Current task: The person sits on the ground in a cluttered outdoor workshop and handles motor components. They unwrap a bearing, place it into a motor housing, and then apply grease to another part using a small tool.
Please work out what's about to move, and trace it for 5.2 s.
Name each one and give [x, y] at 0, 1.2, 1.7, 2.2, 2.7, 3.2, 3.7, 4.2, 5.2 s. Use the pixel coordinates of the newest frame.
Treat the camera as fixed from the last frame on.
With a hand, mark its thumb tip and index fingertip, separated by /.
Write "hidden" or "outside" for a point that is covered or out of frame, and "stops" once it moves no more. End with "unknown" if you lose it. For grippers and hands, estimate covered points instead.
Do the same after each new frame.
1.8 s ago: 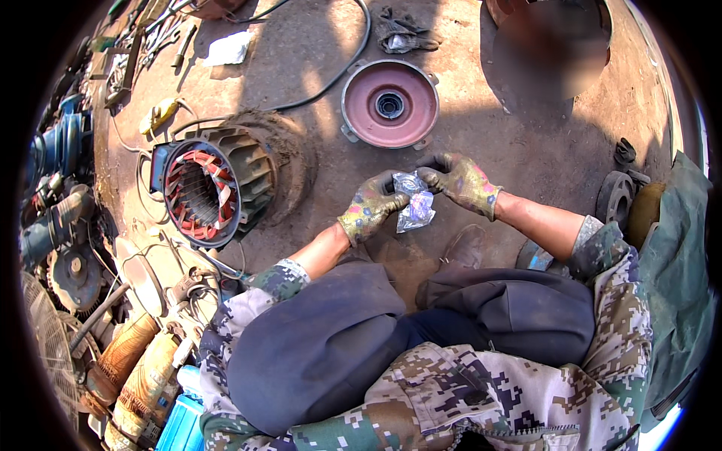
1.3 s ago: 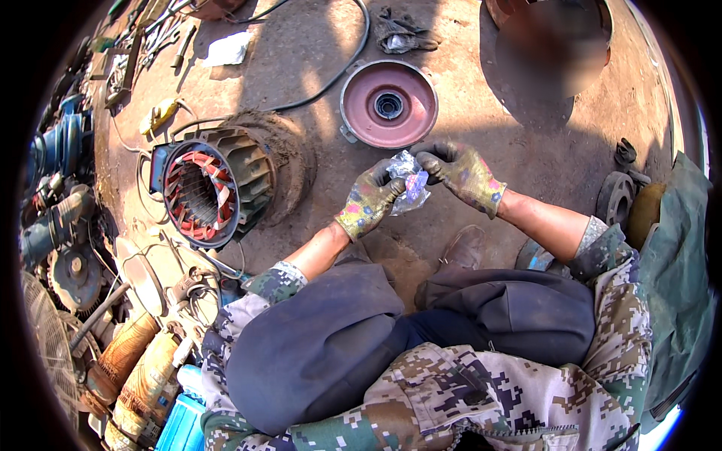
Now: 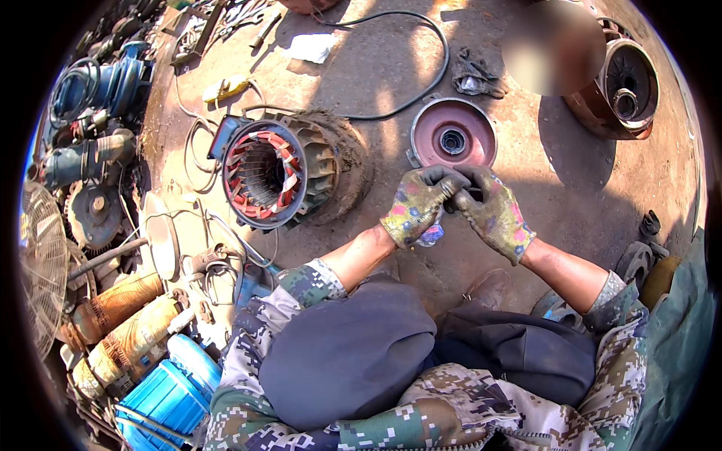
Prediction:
left hand: [456, 180]/[463, 183] [424, 159]/[432, 186] [446, 166]/[440, 182] [438, 189]/[433, 189] [447, 208]/[440, 206] [423, 205]/[415, 203] [415, 235]/[417, 230] [326, 254]/[325, 248] [428, 228]/[407, 212]
right hand: [456, 194]/[456, 172] [451, 213]/[427, 198] [465, 206]/[428, 192] [472, 210]/[435, 214] [483, 207]/[450, 202] [475, 239]/[448, 223] [453, 261]/[434, 245] [473, 273]/[447, 245] [450, 225]/[448, 210]

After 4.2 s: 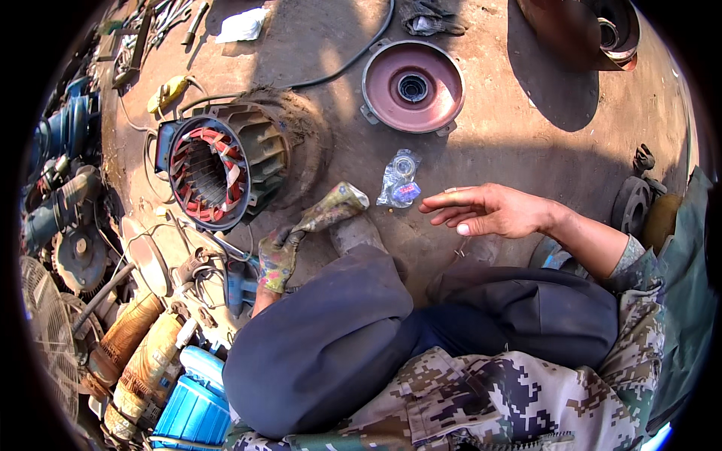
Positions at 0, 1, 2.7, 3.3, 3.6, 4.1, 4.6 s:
small clear plastic bag with label: [399, 180] [403, 179] [411, 201] [411, 202] [412, 203] [408, 195] [410, 187]
small steel bearing: [403, 167] [405, 166] [418, 87] [416, 88] [415, 89] [435, 84] [449, 87]
left hand: [300, 233]/[298, 227] [403, 186]/[378, 172] [401, 202]/[397, 195] [403, 204]/[402, 196] [403, 205]/[402, 196] [399, 197]/[398, 183] [398, 196]/[392, 175]
right hand: [459, 233]/[424, 205] [427, 179]/[423, 163] [428, 87]/[437, 78] [426, 85]/[429, 78] [425, 86]/[428, 78] [438, 83]/[443, 81] [449, 80]/[443, 87]

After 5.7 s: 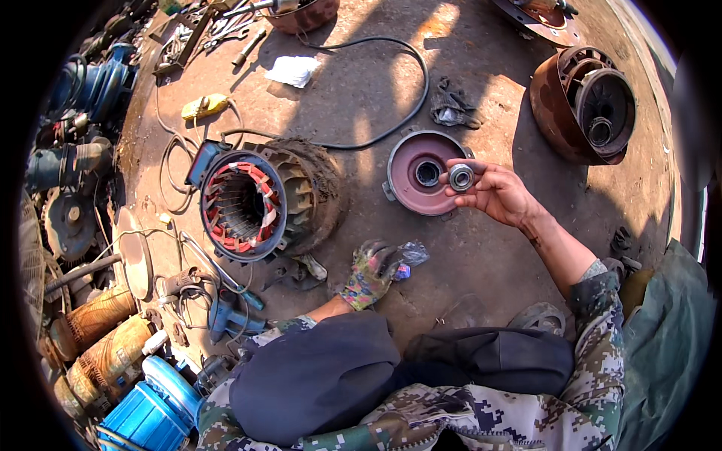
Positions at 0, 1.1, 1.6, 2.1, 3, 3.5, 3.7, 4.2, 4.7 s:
small clear plastic bag with label: [408, 259] [405, 257] [398, 242] [402, 249] [401, 248] [402, 245] [405, 247] [405, 250] [395, 258]
small steel bearing: [460, 177] [466, 200] [465, 205] [468, 199] [480, 194] [489, 189] [490, 190] [485, 179] [494, 158]
left hand: [396, 265]/[396, 249] [392, 256]/[391, 242] [377, 240]/[376, 233] [384, 245]/[384, 239] [384, 244]/[385, 237] [383, 240]/[385, 234] [386, 243]/[388, 236] [389, 244]/[391, 238] [376, 254]/[377, 248]
right hand: [476, 184]/[452, 164] [463, 200]/[454, 194] [456, 206]/[451, 201] [465, 193]/[460, 192] [476, 192]/[471, 182] [482, 186]/[482, 179] [481, 187]/[481, 180] [480, 179]/[477, 168] [497, 157]/[486, 144]

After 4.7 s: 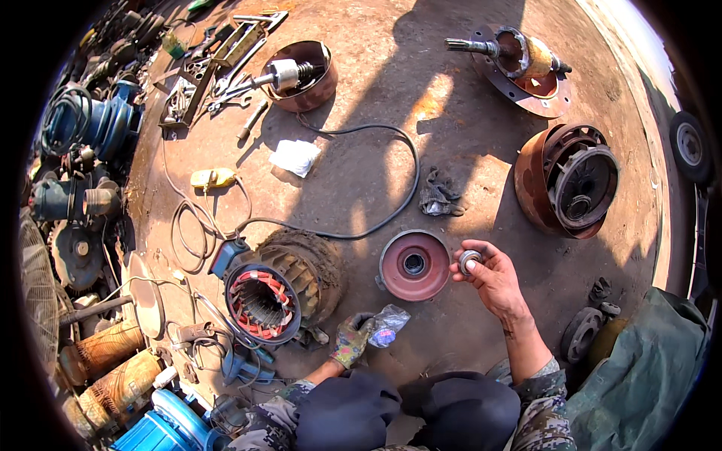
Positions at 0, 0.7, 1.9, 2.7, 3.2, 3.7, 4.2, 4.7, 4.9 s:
small clear plastic bag with label: [387, 326] [309, 445] [374, 173] [400, 64] [393, 95] [390, 129] [386, 118] stops
small steel bearing: [469, 262] outside hidden outside outside [368, 47] [359, 52] [385, 119] [386, 117]
left hand: [371, 322]/[372, 317] [288, 444]/[289, 442] [326, 170]/[332, 203] [409, 52]/[416, 62] [397, 92]/[399, 97] [392, 128]/[400, 145] [381, 84]/[381, 94] [423, 37]/[421, 47] [431, 38]/[430, 47]
right hand: [471, 263]/[464, 247] outside unknown

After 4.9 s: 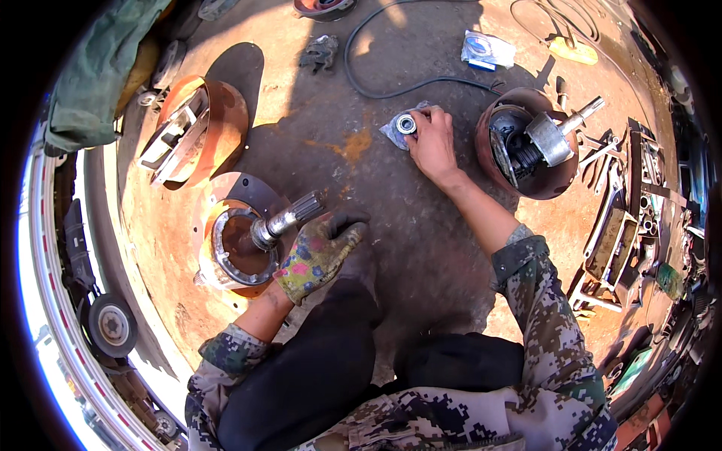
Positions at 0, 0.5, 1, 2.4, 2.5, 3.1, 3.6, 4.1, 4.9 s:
larger clear plastic bag with label: [489, 50] [482, 49] [486, 54] [479, 240] [482, 242] [452, 205] [408, 217] [392, 195] [439, 198]
larger steel ball bearing: hidden [481, 45] [482, 50] [474, 242] [479, 245] [488, 233] [454, 182] [401, 174] [421, 190]
left hand: [360, 232]/[363, 222] [396, 235]/[402, 226] [380, 242]/[385, 231] [462, 225]/[455, 216] [465, 232]/[459, 220] [416, 179]/[409, 173] [383, 203]/[374, 195] [371, 184]/[367, 181] [399, 179]/[397, 167]
right hand: [410, 136]/[413, 113] [490, 57]/[495, 35] [487, 56]/[500, 55] [495, 216]/[467, 217] [490, 215]/[462, 218] [490, 211]/[470, 213] [444, 176]/[442, 166] [397, 170]/[390, 161] [433, 228]/[433, 219]

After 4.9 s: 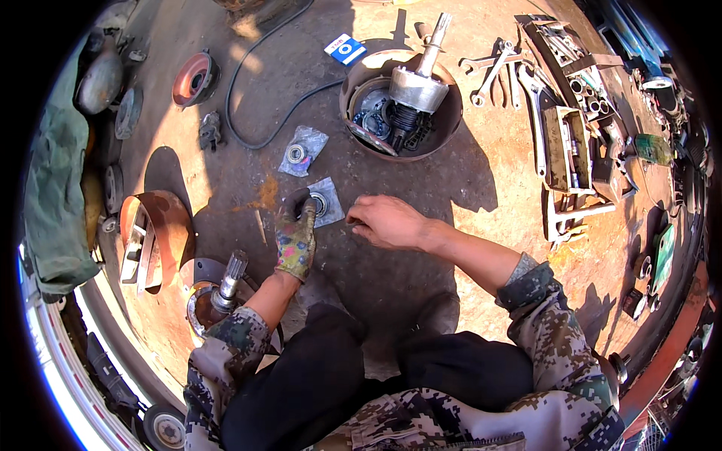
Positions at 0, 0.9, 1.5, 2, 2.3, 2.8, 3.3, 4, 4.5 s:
red and green square cover plate: [371, 138] [371, 138] [375, 139] [348, 107] [333, 112] [330, 142] [291, 126] [266, 104] [286, 91]
left hand: [310, 204]/[307, 193] [324, 195]/[327, 188] [349, 135]/[360, 123] [314, 123]/[320, 111] [301, 129]/[304, 122] [295, 153]/[298, 146] [263, 139]/[261, 129] [259, 120]/[255, 114] [292, 116]/[295, 110]
right hand: [357, 232]/[356, 223] [377, 257]/[374, 248] [390, 264]/[386, 254] [389, 263]/[385, 254] [388, 266]/[384, 257] [394, 267]/[391, 257] [398, 269]/[395, 259] [403, 267]/[399, 258] [407, 289]/[403, 281]

